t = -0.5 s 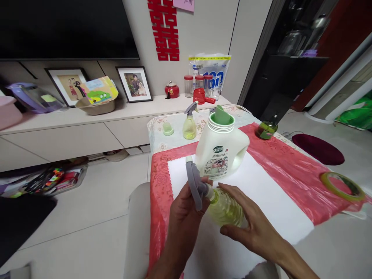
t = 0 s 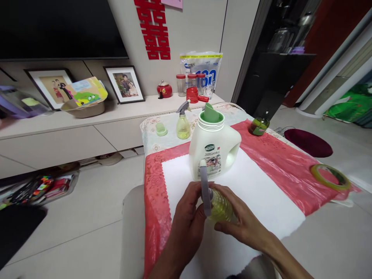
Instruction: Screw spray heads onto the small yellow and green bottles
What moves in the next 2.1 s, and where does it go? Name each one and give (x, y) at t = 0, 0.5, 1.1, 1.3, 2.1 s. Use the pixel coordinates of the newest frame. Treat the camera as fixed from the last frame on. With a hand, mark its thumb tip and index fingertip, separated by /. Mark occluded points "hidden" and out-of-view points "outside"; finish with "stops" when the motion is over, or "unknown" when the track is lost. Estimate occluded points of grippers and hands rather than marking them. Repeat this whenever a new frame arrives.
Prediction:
small yellow bottle: (220, 208) (224, 214) (235, 221) (234, 220) (220, 212)
grey trigger spray head: (205, 188) (223, 195) (243, 202) (243, 203) (234, 219)
left hand: (210, 200)/(214, 187) (222, 208)/(219, 194) (228, 205)/(236, 196) (227, 205)/(230, 199) (224, 211)/(225, 205)
right hand: (215, 225)/(212, 185) (229, 204)/(219, 184) (237, 212)/(227, 197) (238, 210)/(229, 196) (232, 213)/(230, 199)

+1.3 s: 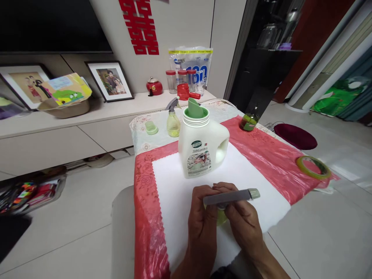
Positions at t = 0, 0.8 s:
small yellow bottle: (221, 215) (207, 208)
grey trigger spray head: (230, 198) (221, 214)
left hand: (213, 200)/(216, 194) (210, 206)/(212, 201)
right hand: (225, 204)/(217, 191) (219, 208)/(217, 194)

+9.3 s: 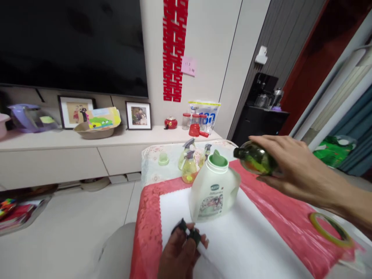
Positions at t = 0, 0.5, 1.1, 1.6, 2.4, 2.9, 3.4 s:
dark green bottle: (257, 158) (236, 265) (221, 264) (219, 262) (230, 267) (226, 271) (225, 269)
dark green pump head: (187, 231) (156, 216) (201, 236) (213, 241) (229, 250) (232, 248) (236, 251)
left hand: (195, 230)/(190, 224) (170, 219)/(156, 208) (216, 251)/(210, 231) (219, 254)/(218, 239) (221, 260)/(227, 249) (227, 269)/(227, 248) outside/(221, 240)
right hand: (261, 169)/(251, 142) outside/(231, 234) outside/(217, 233) outside/(222, 229) (229, 264)/(232, 245) (233, 261)/(230, 245) (229, 263)/(232, 247)

